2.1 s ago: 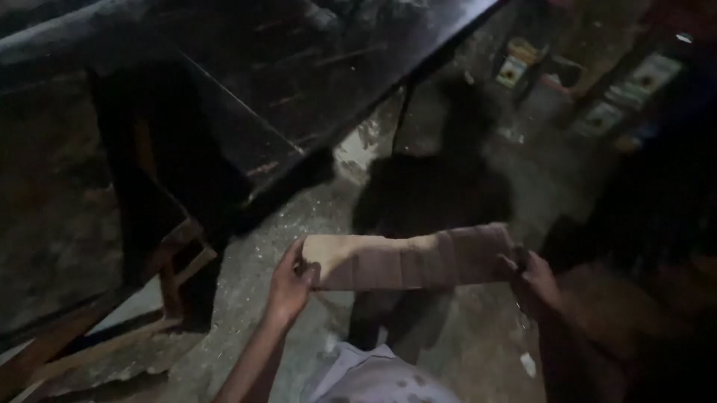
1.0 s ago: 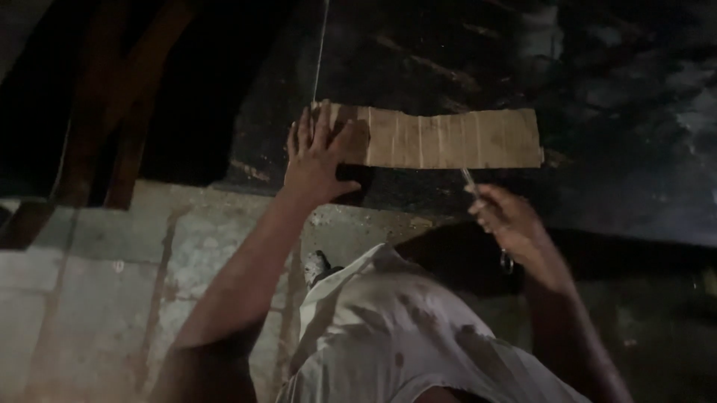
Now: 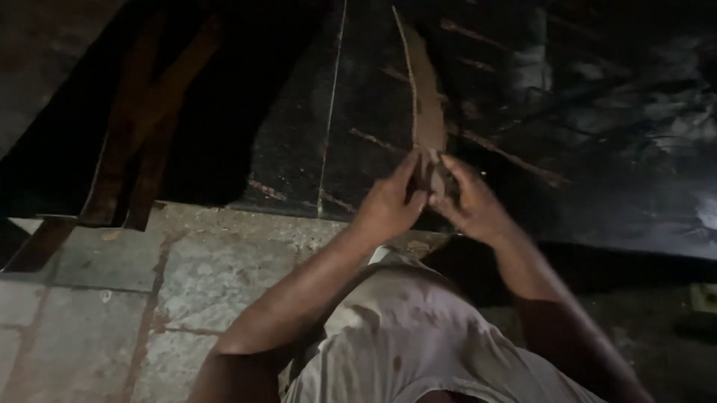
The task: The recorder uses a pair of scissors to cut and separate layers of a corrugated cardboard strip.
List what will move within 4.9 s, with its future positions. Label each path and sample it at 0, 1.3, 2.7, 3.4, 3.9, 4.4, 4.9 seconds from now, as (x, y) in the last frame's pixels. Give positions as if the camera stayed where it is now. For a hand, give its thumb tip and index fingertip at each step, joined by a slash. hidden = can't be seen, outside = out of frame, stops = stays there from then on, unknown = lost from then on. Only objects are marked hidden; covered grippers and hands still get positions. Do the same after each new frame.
corrugated cardboard strip: (426, 101) (358, 160) (354, 162) (356, 163) stops
metal scissors: (439, 182) (528, 153) (529, 150) (495, 132) (484, 135) (484, 142) (471, 144)
left hand: (419, 190)/(411, 148) (419, 169)/(427, 157) (426, 172)/(429, 159) (420, 170)/(427, 159) (426, 168)/(425, 158) (418, 168)/(425, 160) (419, 171)/(428, 161)
right hand: (432, 198)/(445, 157) (503, 163)/(490, 153) (496, 170)/(502, 170) (471, 163)/(479, 160) (470, 173)/(470, 166) (489, 130)/(482, 83) (462, 139)/(475, 147)

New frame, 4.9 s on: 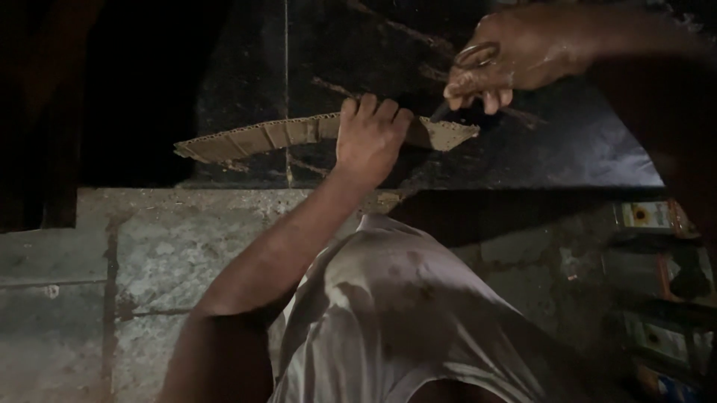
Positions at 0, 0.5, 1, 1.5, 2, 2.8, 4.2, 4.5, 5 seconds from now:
corrugated cardboard strip: (325, 128) (325, 129) (324, 128) (319, 129) (325, 128) (323, 129) (339, 138) (338, 110) (345, 99)
metal scissors: (455, 92) (451, 103) (446, 94) (450, 98) (446, 103) (437, 102) (442, 188) (451, 148) (468, 69)
left hand: (395, 126)/(404, 114) (399, 125)/(400, 117) (400, 124)/(399, 117) (392, 126)/(399, 116) (396, 125)/(401, 117) (399, 126)/(401, 118) (406, 173)/(412, 151) (418, 129)/(424, 111) (415, 102)/(421, 92)
right hand: (447, 87)/(458, 94) (444, 111)/(451, 113) (437, 99)/(443, 110) (586, 76)/(564, 64) (415, 79)/(403, 20) (403, 73)/(450, 112) (411, 242)/(427, 226) (438, 116)/(457, 138) outside/(455, 44)

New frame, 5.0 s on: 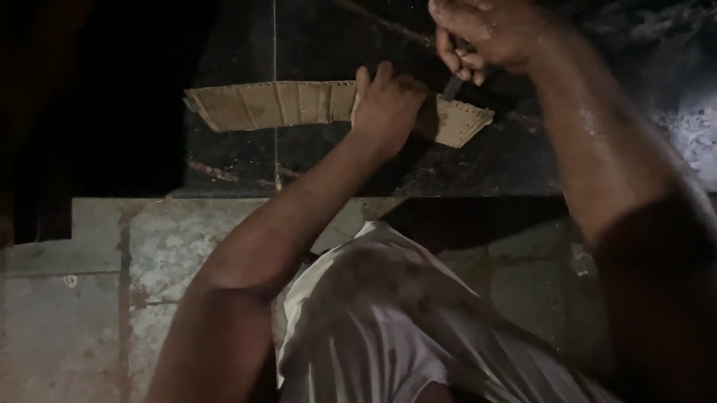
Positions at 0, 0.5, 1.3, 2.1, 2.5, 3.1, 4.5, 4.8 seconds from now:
corrugated cardboard strip: (336, 102) (337, 104) (343, 103) (341, 118) (330, 125) (358, 141) (364, 145) (373, 142)
left hand: (408, 104)/(415, 94) (408, 108)/(413, 96) (406, 117)/(409, 98) (428, 140)/(428, 128) (431, 128)/(422, 128) (444, 143)/(443, 125) (436, 147)/(414, 128) (424, 133)/(416, 122)
right hand: (431, 1)/(444, 49) (421, 12)/(440, 64) (420, 87)/(441, 126) (422, 103)/(441, 125) (409, 151)/(430, 156) (436, 99)/(457, 126) (462, 90)/(479, 119) (448, 87)/(468, 115)

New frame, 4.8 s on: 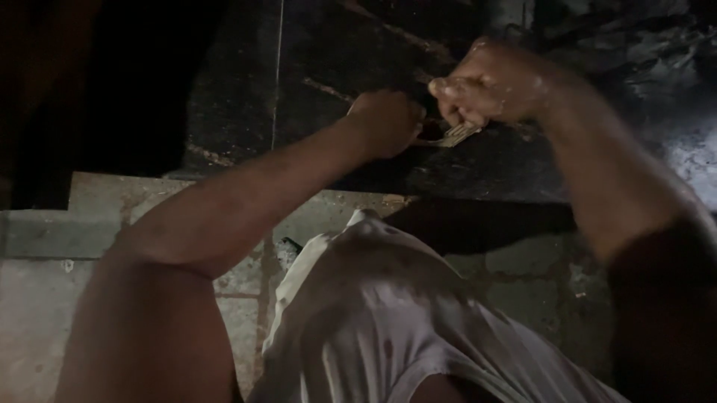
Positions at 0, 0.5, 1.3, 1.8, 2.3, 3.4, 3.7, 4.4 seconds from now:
metal scissors: hidden hidden (472, 120) (480, 115) (487, 110) hidden hidden (507, 125)
left hand: (413, 134)/(407, 124) (401, 143)/(401, 135) (416, 132)/(431, 123) (420, 121)/(423, 121) (419, 123)/(429, 118) (418, 134)/(431, 123) (420, 133)/(427, 127) (424, 129)/(434, 122)
right hand: (434, 87)/(453, 116) (418, 110)/(436, 132) (488, 100)/(492, 120) (449, 97)/(462, 116) (492, 118)/(495, 126) (453, 112)/(452, 117) (458, 146)/(458, 142) (537, 120)/(528, 139)

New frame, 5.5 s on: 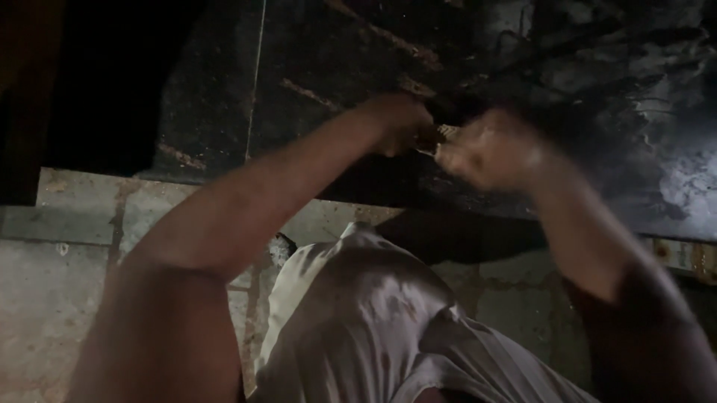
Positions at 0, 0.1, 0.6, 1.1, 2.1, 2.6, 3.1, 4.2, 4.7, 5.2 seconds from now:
corrugated cardboard strip: (358, 139) (358, 142) (365, 141) (365, 144) (365, 146) (367, 142) (367, 140) (356, 147) (352, 143) (346, 155)
metal scissors: (453, 169) (451, 171) (506, 155) (462, 140) (463, 157) hidden hidden hidden (444, 191) (437, 162)
left hand: (410, 141)/(422, 142) (411, 142)/(424, 142) (406, 145)/(424, 143) (411, 146)/(429, 143) (414, 146)/(427, 145) (416, 145)/(424, 143) (417, 150)/(425, 148) (408, 147)/(419, 146) (416, 161)/(411, 147) (400, 149)/(408, 147)
right hand: (444, 159)/(451, 160) (440, 191)/(446, 183) (522, 157)/(516, 169) (471, 138)/(470, 147) (467, 167)/(473, 172) (458, 129)/(461, 142) (417, 193)/(420, 189) (437, 127)/(442, 142) (436, 234)/(439, 224) (444, 177)/(443, 179)

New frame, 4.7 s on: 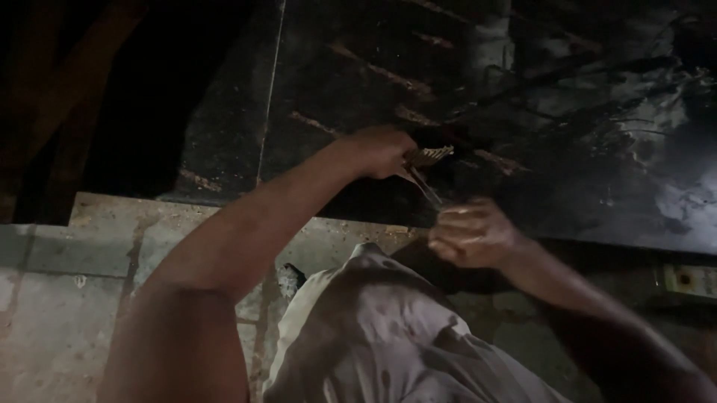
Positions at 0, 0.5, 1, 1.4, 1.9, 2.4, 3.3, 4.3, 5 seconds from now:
corrugated cardboard strip: (350, 162) (345, 174) (340, 178) (345, 170) (341, 168) (326, 173) (331, 164) (329, 168) (326, 177)
metal scissors: (435, 201) (426, 174) (419, 187) (415, 196) (424, 185) (423, 162) (404, 196) (394, 183) (420, 163)
left hand: (409, 176)/(405, 165) (394, 166)/(402, 165) (397, 162)/(401, 164) (396, 158)/(400, 160) (401, 162)/(402, 154) (389, 158)/(383, 157) (385, 146)/(381, 146) (382, 149)/(383, 146) (376, 147)/(375, 161)
right hand: (429, 242)/(432, 233) (433, 186)/(433, 189) (412, 150)/(414, 161) (400, 243)/(399, 234) (429, 198)/(432, 202) (442, 150)/(436, 170) (406, 230)/(406, 223) (381, 217)/(385, 217) (456, 150)/(438, 171)

